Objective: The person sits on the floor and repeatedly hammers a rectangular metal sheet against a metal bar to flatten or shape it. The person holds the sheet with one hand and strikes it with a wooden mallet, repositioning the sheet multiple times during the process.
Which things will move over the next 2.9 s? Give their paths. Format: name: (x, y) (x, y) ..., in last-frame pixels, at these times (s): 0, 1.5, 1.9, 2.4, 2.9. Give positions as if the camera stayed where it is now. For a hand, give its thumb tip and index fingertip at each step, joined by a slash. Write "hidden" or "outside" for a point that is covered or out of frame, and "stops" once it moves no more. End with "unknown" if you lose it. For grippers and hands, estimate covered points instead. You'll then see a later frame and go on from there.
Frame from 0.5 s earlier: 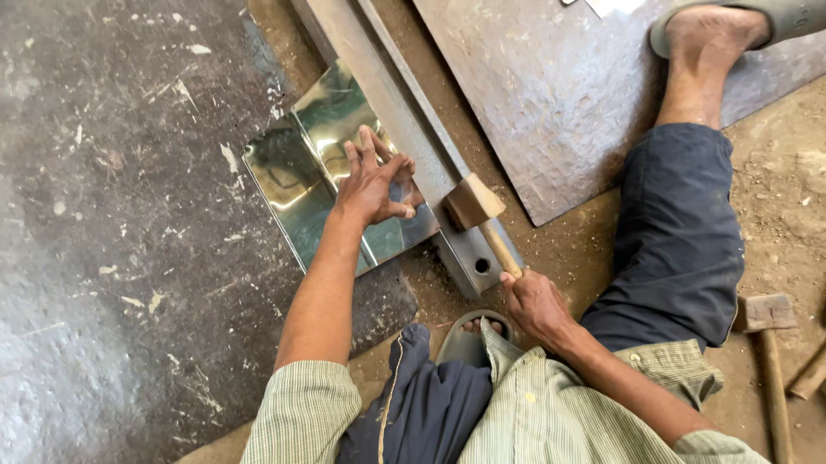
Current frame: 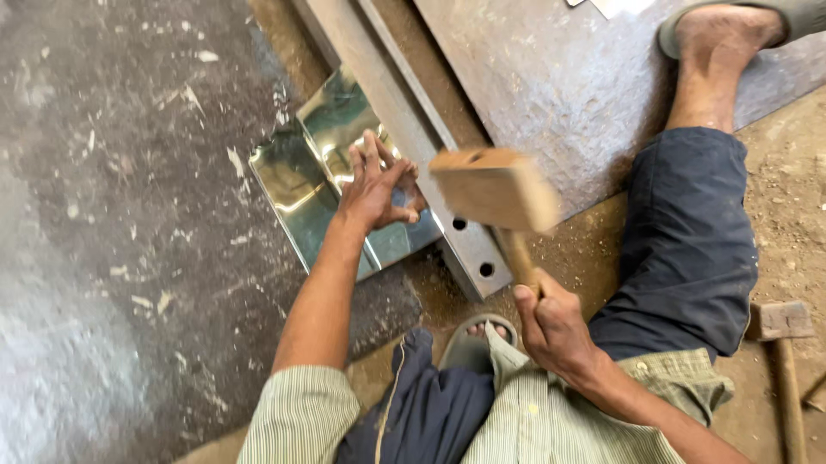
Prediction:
wooden mallet: (499, 206) (490, 206) (493, 208) (443, 117) (383, 3)
left hand: (413, 229)/(410, 161) (411, 228)/(410, 163) (415, 211)/(411, 153) (419, 203)/(411, 141) (421, 200)/(411, 147)
right hand: (520, 293)/(522, 301) (512, 277)/(518, 301) (512, 266)/(520, 297) (462, 178)/(481, 207) (418, 111)/(433, 134)

